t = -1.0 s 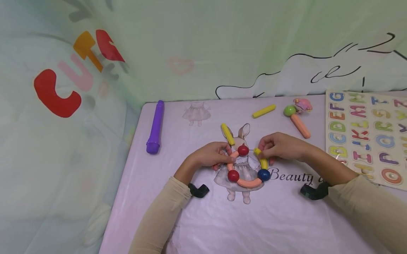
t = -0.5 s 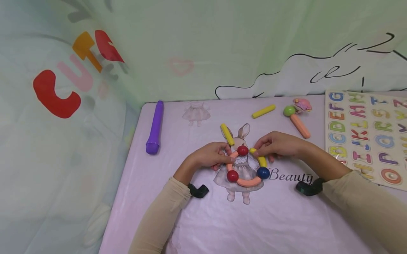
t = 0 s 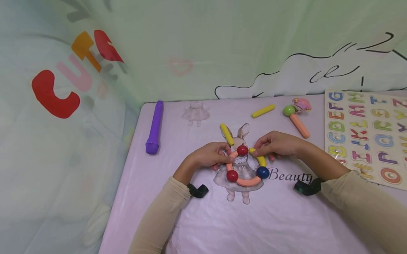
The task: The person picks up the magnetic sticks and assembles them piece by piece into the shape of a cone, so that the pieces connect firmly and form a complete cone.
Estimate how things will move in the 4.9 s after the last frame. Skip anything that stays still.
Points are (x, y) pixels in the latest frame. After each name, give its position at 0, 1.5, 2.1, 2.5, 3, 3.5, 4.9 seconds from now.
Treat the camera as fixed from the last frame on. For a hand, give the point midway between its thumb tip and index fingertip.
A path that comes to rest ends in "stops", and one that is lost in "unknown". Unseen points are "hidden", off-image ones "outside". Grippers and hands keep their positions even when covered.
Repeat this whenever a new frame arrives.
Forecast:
left hand: (241, 159) (241, 159) (241, 159) (241, 159) (241, 159) (241, 158) (233, 130)

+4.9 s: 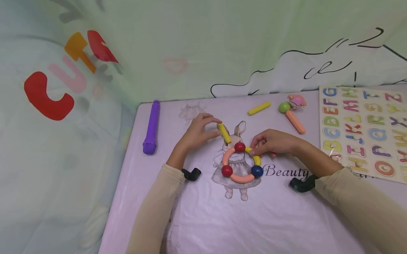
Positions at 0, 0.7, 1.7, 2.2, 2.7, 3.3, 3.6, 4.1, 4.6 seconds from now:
straight yellow magnetic stick: (224, 133) (225, 133) (223, 129) (215, 119) (219, 120) (231, 127) (234, 127) (236, 131) (239, 134)
left hand: (230, 128) (232, 130) (227, 129) (221, 122) (230, 125) (242, 133) (245, 133) (248, 137) (250, 139)

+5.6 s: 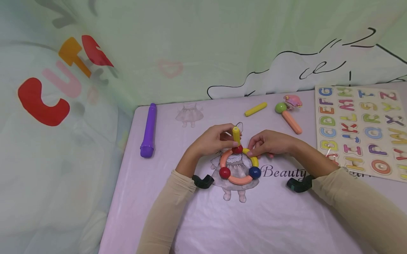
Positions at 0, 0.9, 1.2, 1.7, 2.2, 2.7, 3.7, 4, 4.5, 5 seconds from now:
ring of curved magnetic sticks and balls: (240, 165) (240, 165) (240, 165) (239, 166) (233, 156) (237, 158) (239, 160) stops
straight yellow magnetic stick: (237, 137) (238, 139) (237, 139) (234, 140) (218, 133) (220, 139) (223, 144) stops
straight yellow magnetic stick: (256, 109) (256, 109) (256, 109) (256, 109) (256, 109) (256, 109) (255, 109) (256, 109) (256, 114) (250, 119)
left hand: (248, 142) (249, 144) (248, 148) (246, 150) (234, 144) (234, 151) (236, 153) stops
right hand: (258, 154) (258, 154) (258, 154) (261, 154) (259, 152) (258, 150) (263, 111) (262, 110) (261, 115) (259, 120)

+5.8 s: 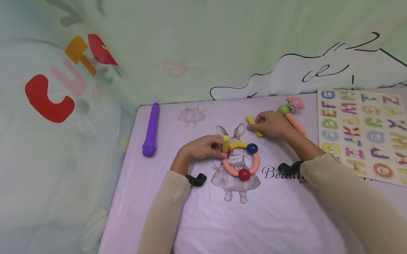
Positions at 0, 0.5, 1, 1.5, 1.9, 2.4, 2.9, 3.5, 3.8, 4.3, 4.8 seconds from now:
straight yellow magnetic stick: (255, 126) (255, 130) (256, 127) (262, 126) (257, 130) (255, 134) (253, 136) stops
right hand: (261, 127) (261, 129) (263, 127) (269, 125) (263, 130) (261, 136) (260, 138) (260, 140) stops

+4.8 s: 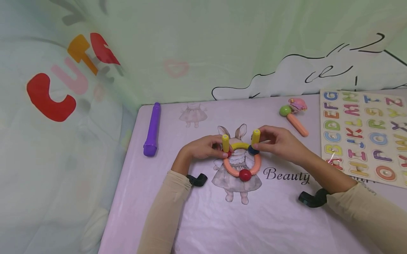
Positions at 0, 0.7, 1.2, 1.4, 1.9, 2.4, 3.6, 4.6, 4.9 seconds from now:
straight peach magnetic stick: (298, 125) (298, 125) (298, 125) (298, 125) (298, 125) hidden (291, 125) (280, 136) (279, 137)
green magnetic ball: (286, 111) (286, 111) (286, 111) (286, 111) (286, 111) (286, 111) (279, 115) (266, 117) (265, 118)
right hand: (261, 143) (264, 147) (263, 147) (263, 147) (265, 145) (279, 129) (300, 124) (274, 117) (271, 117)

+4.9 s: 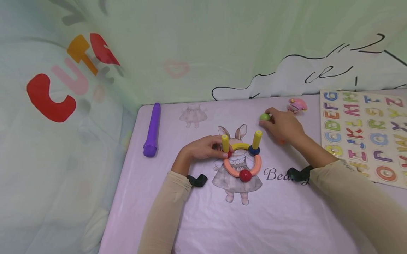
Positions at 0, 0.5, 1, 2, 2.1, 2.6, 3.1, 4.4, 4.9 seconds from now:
right hand: (271, 118) (271, 119) (273, 121) (278, 123) (279, 123) (278, 125) (278, 127) (279, 137) (280, 140)

